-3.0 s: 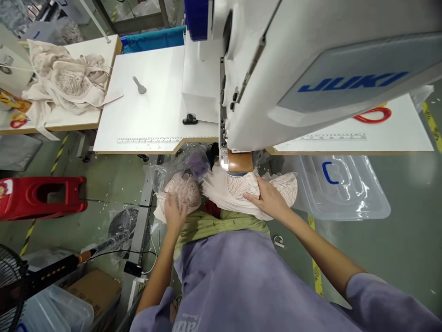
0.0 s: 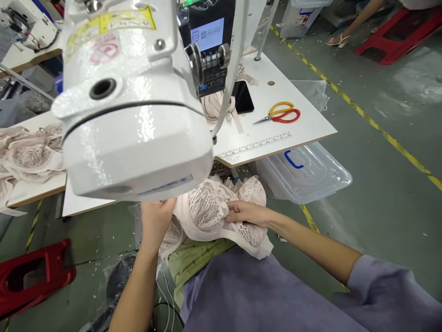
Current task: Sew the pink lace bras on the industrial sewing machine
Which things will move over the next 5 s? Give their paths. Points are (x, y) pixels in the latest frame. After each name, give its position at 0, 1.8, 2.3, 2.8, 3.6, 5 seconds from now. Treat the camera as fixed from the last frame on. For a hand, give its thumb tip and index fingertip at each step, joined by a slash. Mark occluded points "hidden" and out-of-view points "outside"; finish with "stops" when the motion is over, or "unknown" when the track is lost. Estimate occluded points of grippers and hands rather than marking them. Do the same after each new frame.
pink lace bra: (206, 217) (204, 209) (222, 216) (253, 248) (248, 248) (248, 248)
left hand: (173, 198)/(158, 211) (177, 190)/(168, 196) (194, 211)/(185, 221) unknown

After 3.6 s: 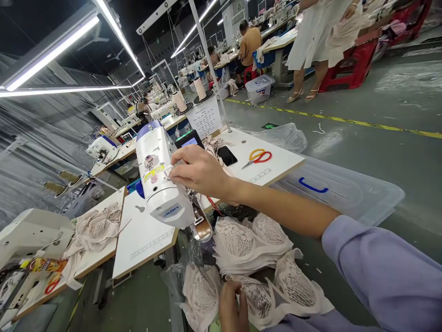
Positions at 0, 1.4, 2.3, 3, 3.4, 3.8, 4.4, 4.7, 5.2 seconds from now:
thread snips on a red ribbon: hidden hidden hidden (301, 207) (273, 219) (220, 242) (228, 233) (229, 233) (221, 221)
left hand: (241, 289)/(243, 288) (228, 281)/(239, 286) (202, 240)/(205, 236) (202, 241)/(203, 239) (201, 237)/(202, 237) (207, 239)/(208, 241) (193, 227)/(193, 233) stops
right hand: (174, 175)/(174, 178) (212, 228)/(201, 229) (225, 221)/(233, 223) (292, 188)/(289, 190) unknown

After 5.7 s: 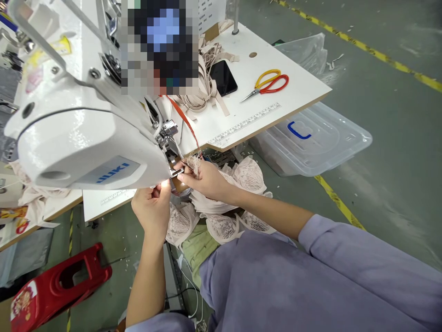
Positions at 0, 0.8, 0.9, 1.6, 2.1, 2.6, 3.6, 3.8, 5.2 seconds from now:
pink lace bra: (237, 224) (237, 224) (237, 224) (237, 224) (237, 224) (237, 224) (237, 224) (237, 224) (233, 233)
thread snips on a red ribbon: (184, 172) (184, 176) (196, 184) (202, 195) (231, 179) hidden hidden hidden hidden
left hand: (164, 182)/(166, 190) (167, 183)/(165, 184) (176, 191)/(172, 183) (183, 188)/(186, 192) (176, 184)/(180, 199) (173, 178)/(176, 194) (175, 176)/(172, 187) (174, 180)/(173, 189) (233, 226)/(228, 236)
right hand: (181, 176)/(177, 170) (177, 177)/(178, 178) (189, 188)/(194, 193) (197, 184)/(200, 200) (217, 169)/(219, 173) (251, 166)/(251, 157) (183, 170)/(172, 172) (181, 174)/(174, 173) (236, 227)/(240, 227)

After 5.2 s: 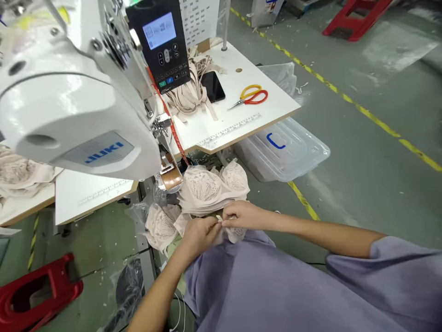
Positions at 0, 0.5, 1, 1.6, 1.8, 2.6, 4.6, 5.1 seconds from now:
pink lace bra: (220, 229) (204, 226) (203, 219) (188, 210) (188, 202) (196, 236) (176, 184) (177, 177)
left hand: (219, 223)/(214, 233) (192, 205)/(193, 216) (192, 207)/(192, 220) (170, 197)/(161, 187) (167, 183)/(160, 174) (191, 225)/(188, 212) (152, 181)/(142, 178) unknown
right hand: (222, 224)/(226, 224) (211, 241)/(210, 230) (212, 243)/(215, 244) (168, 165)/(168, 164) (170, 161)/(173, 165) (201, 225)/(203, 224) unknown

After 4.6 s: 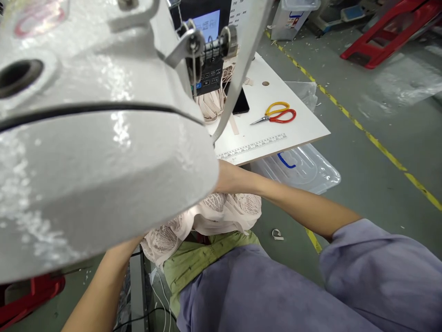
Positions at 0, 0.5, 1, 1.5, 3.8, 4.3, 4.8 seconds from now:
pink lace bra: (200, 217) (201, 212) (197, 211) (202, 210) (202, 208) (225, 199) (223, 200)

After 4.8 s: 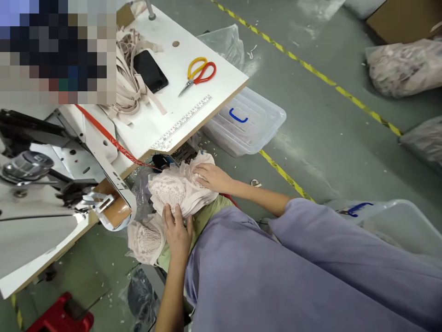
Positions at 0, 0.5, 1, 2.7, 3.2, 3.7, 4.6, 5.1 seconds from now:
pink lace bra: (146, 240) (146, 240) (146, 240) (146, 240) (156, 242) (182, 246) (173, 218) (171, 215)
right hand: (196, 180)/(192, 173) (204, 179)/(200, 171) (190, 189)/(187, 173) (188, 191)/(187, 190) (175, 290)/(172, 267) (170, 321)/(179, 296) (114, 228)/(136, 221) (102, 215)/(121, 206)

